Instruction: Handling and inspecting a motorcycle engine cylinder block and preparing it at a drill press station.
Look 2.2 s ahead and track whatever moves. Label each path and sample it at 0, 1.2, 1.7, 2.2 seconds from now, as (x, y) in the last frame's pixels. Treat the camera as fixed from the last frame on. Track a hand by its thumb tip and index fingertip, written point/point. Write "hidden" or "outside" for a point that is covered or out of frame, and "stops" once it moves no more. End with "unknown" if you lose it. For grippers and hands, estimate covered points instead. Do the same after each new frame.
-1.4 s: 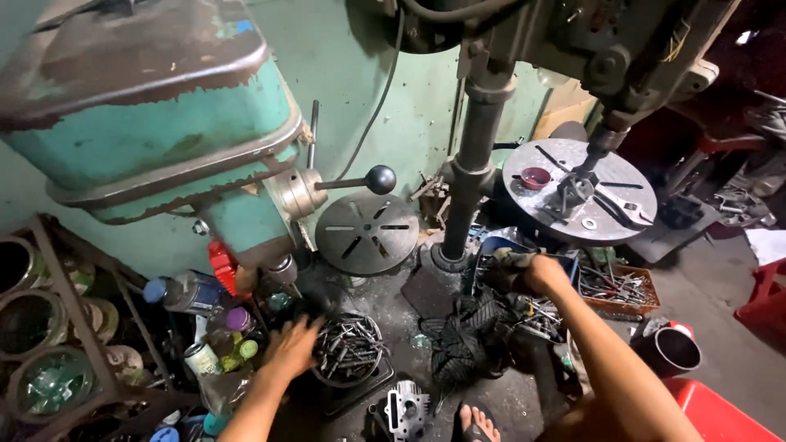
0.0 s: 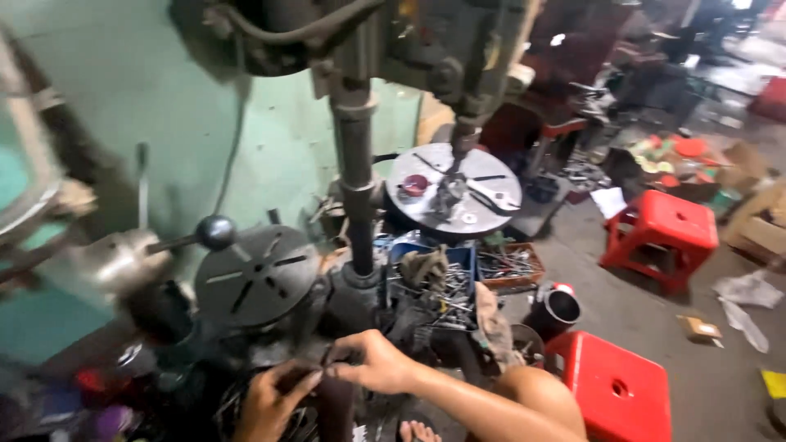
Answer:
dark maroon sandpaper strip: (335, 403) (348, 408) (345, 410) (363, 414)
left hand: (314, 376)/(315, 375) (329, 370)/(333, 364) (331, 373)/(333, 363) (334, 387)/(326, 379)
right hand: (333, 374)/(326, 364) (345, 361)/(343, 365) (344, 360)/(342, 365) (346, 382)/(342, 377)

